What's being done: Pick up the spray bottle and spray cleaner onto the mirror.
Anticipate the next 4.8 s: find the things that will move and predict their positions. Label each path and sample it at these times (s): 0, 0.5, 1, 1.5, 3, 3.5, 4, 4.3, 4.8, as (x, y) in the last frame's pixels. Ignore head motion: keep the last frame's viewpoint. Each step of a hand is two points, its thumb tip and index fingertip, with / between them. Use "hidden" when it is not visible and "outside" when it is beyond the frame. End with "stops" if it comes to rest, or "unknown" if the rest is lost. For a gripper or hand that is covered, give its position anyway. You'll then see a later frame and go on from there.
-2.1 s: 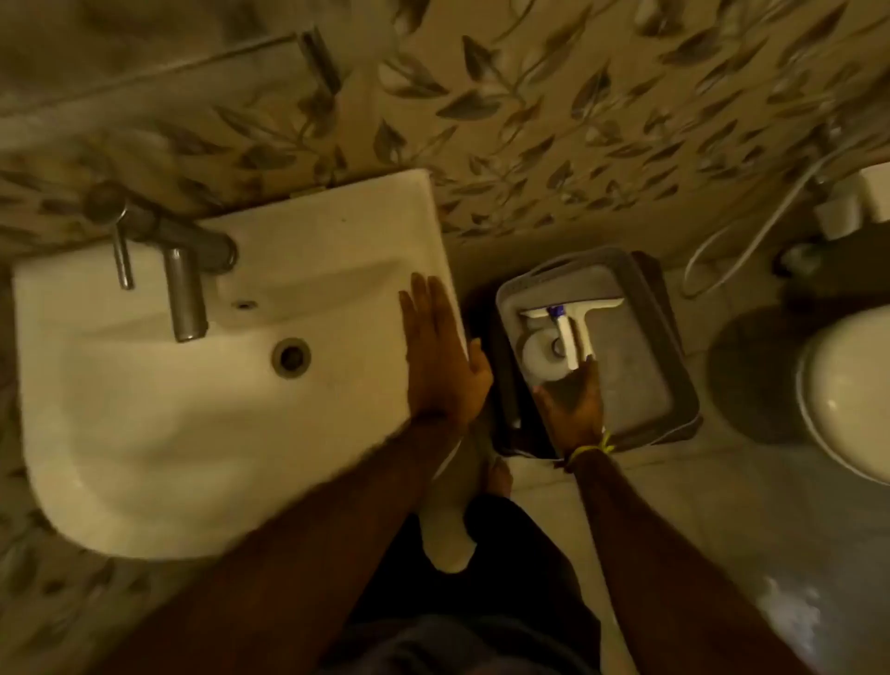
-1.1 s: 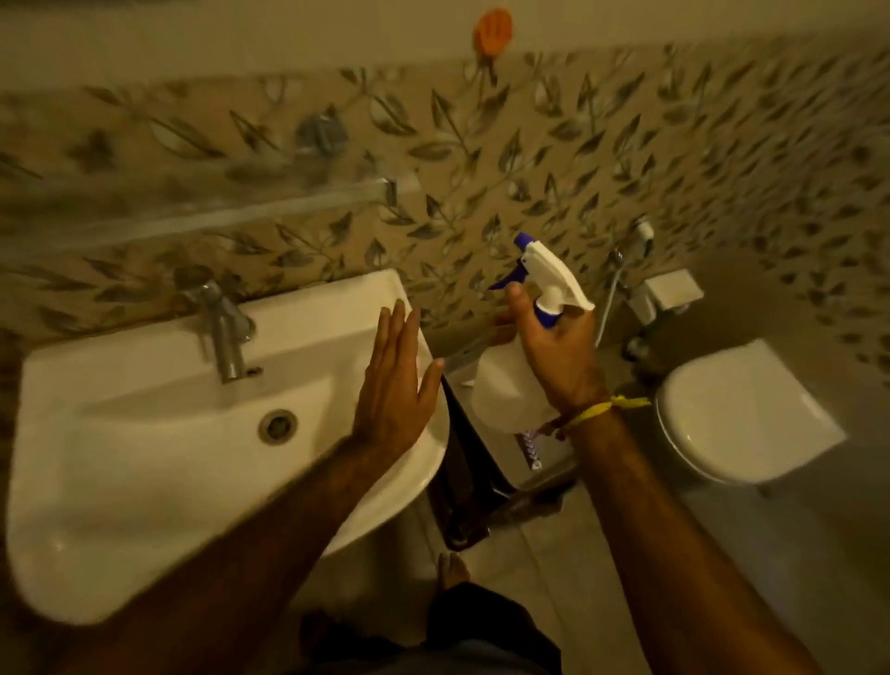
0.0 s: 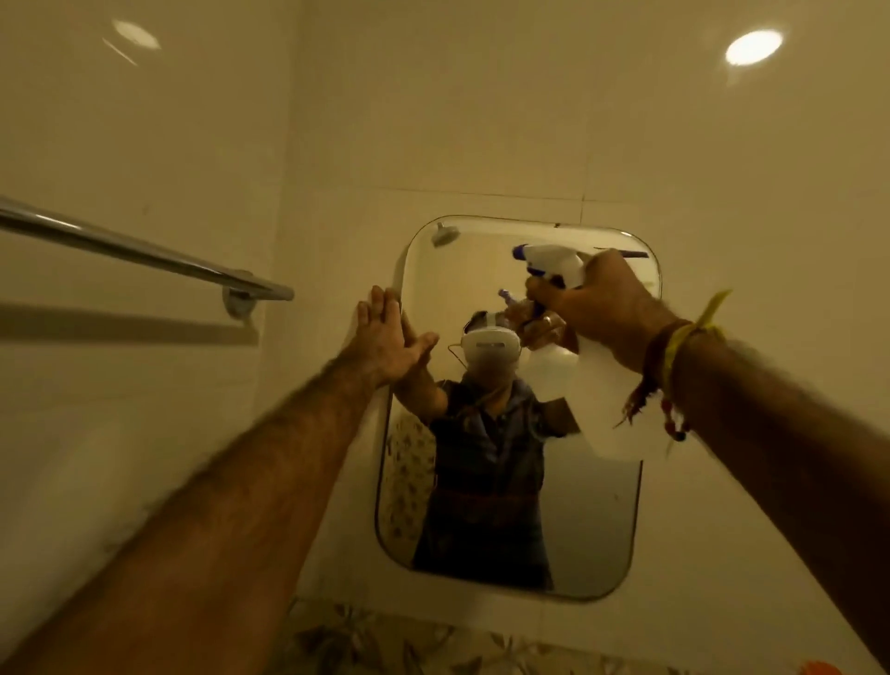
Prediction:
white spray bottle with blue nozzle: (601, 359) (558, 501) (570, 517) (621, 361) (661, 427) (580, 462) (549, 465) (686, 483) (573, 554)
left hand: (435, 334)/(387, 293) (425, 360)/(391, 319) (396, 408)/(363, 369) (461, 372)/(411, 276) (458, 382)/(408, 283) (452, 402)/(404, 301) (445, 408)/(395, 305) (447, 410)/(395, 314) (443, 444)/(388, 341)
right hand: (532, 280)/(544, 273) (478, 429)/(498, 396) (514, 546)/(533, 512) (554, 275)/(566, 261) (637, 324)/(652, 318) (536, 370)/(546, 355) (510, 371)/(527, 354) (643, 386)/(666, 369) (528, 447)/(535, 427)

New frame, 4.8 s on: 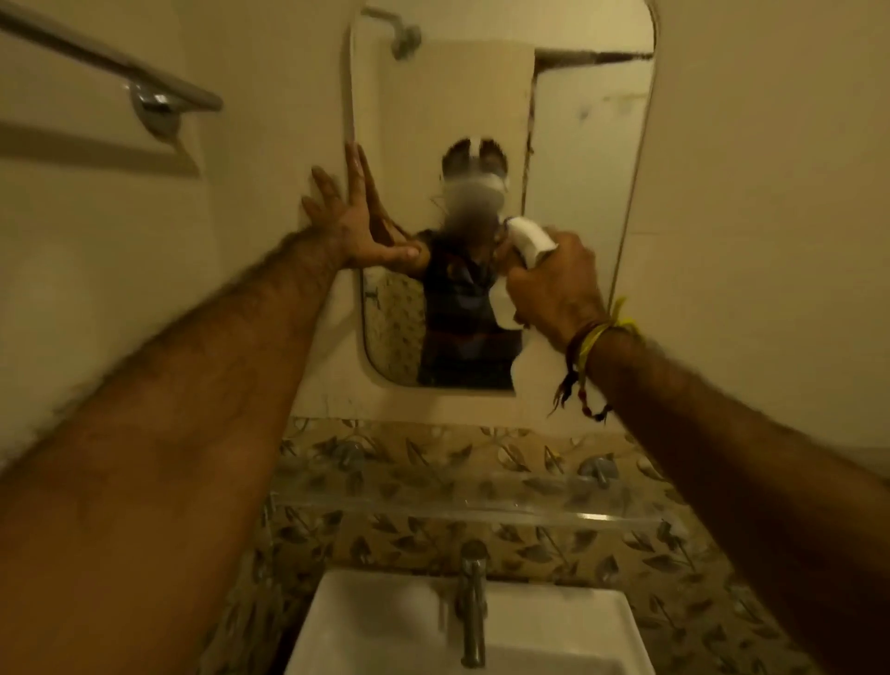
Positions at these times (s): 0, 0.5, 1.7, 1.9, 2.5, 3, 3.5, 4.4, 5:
white spray bottle with blue nozzle: (545, 341) (470, 308) (524, 383) (472, 381) (557, 375) (611, 429) (487, 469) (622, 464) (540, 419)
left hand: (419, 261)/(346, 156) (406, 255)/(344, 143) (407, 296)/(341, 183) (408, 293)/(342, 183) (419, 289)/(343, 181) (426, 328)/(349, 236) (401, 348)/(352, 251) (423, 309)/(341, 243) (412, 271)/(338, 165)
right hand: (503, 248)/(510, 230) (425, 202)/(439, 178) (471, 289)/(475, 277) (424, 280)/(430, 272) (530, 270)/(534, 266) (585, 331)/(588, 336) (440, 377)/(445, 377) (591, 371)/(597, 379) (493, 319)/(491, 325)

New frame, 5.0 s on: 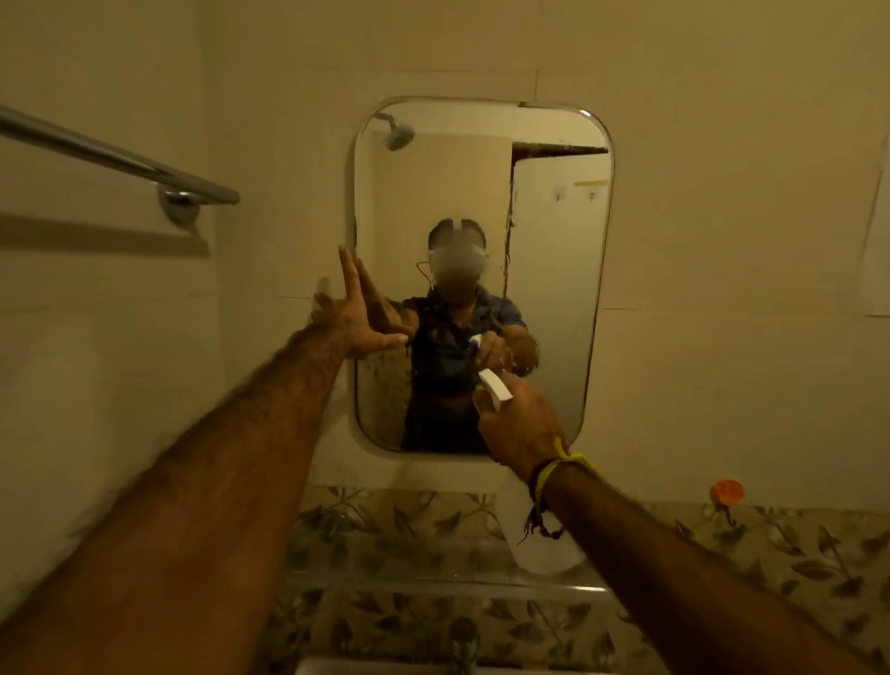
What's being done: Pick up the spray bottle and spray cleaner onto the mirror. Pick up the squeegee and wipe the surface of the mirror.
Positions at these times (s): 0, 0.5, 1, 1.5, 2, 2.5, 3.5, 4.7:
white spray bottle with blue nozzle: (528, 487) (517, 344) (648, 561) outside outside outside outside outside
left hand: (405, 344)/(340, 250) (402, 342)/(346, 256) (568, 477)/(522, 390) outside outside outside outside outside
right hand: (481, 390)/(479, 396) (488, 241)/(496, 228) (628, 442)/(627, 443) outside outside outside outside outside

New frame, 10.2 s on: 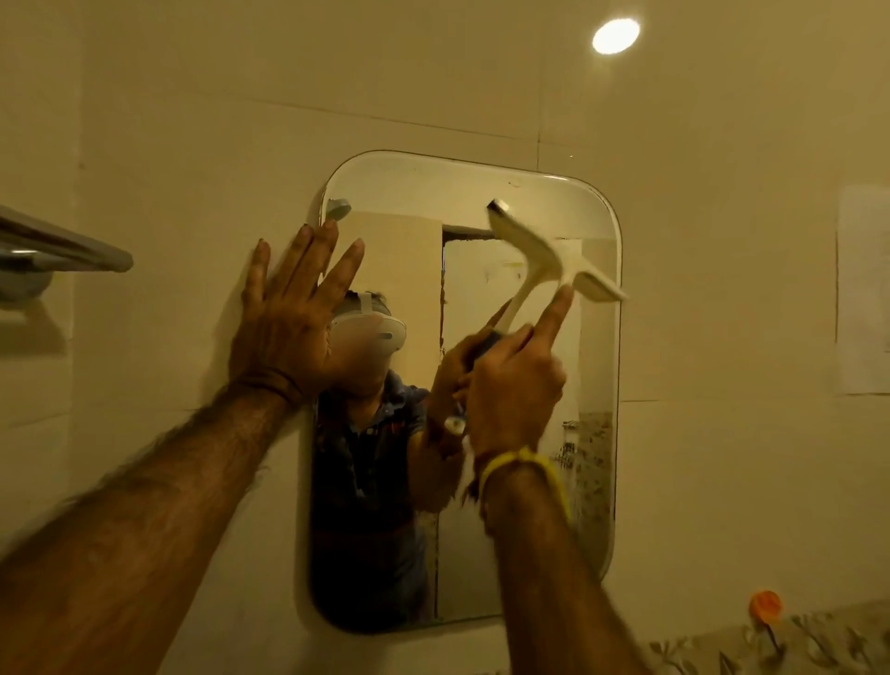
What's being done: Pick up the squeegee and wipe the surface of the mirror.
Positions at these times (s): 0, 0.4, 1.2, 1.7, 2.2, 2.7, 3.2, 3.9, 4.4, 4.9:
white squeegee with blue grip: (565, 283) (546, 280) (475, 269) (422, 265) (387, 289) (417, 329) (465, 373) (515, 289) (523, 342) (568, 388)
left hand: (374, 313)/(349, 239) (371, 311)/(345, 235) (338, 295)/(317, 230) (320, 285)/(294, 227) (335, 356)/(268, 295) (354, 367)/(287, 297) (360, 374)/(305, 305) (366, 380)/(327, 309) (368, 384)/(339, 316) (365, 383)/(338, 318)
right hand: (525, 322)/(581, 290) (505, 323)/(560, 285) (430, 344)/(484, 285) (415, 339)/(443, 278) (403, 359)/(407, 290) (439, 395)/(438, 335) (479, 448)/(482, 397) (500, 348)/(534, 299) (497, 391)/(544, 350) (542, 433)/(588, 393)

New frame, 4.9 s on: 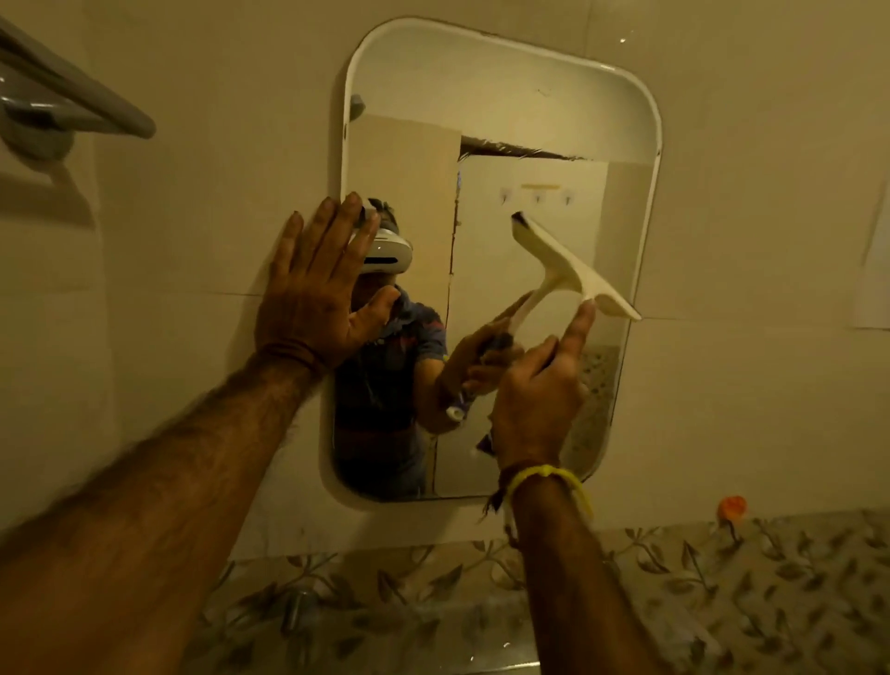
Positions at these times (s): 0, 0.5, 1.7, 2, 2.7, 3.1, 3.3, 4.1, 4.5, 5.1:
white squeegee with blue grip: (587, 294) (586, 298) (451, 215) (434, 301) (468, 277) (529, 249) (529, 325) (581, 351) (541, 370) (608, 356)
left hand: (386, 280)/(361, 211) (382, 279)/(352, 205) (364, 263)/(334, 198) (369, 303)/(317, 235) (347, 294)/(316, 236) (350, 293)/(319, 234) (352, 293)/(320, 235) (356, 296)/(321, 235) (355, 297)/(318, 235) (350, 302)/(317, 240)
right hand: (556, 336)/(606, 300) (545, 335)/(597, 303) (448, 287)/(470, 224) (449, 375)/(446, 309) (479, 351)/(481, 297) (517, 322)/(544, 268) (516, 395)/(539, 340) (547, 397)/(594, 357) (511, 418)/(562, 375) (570, 393)/(618, 368)

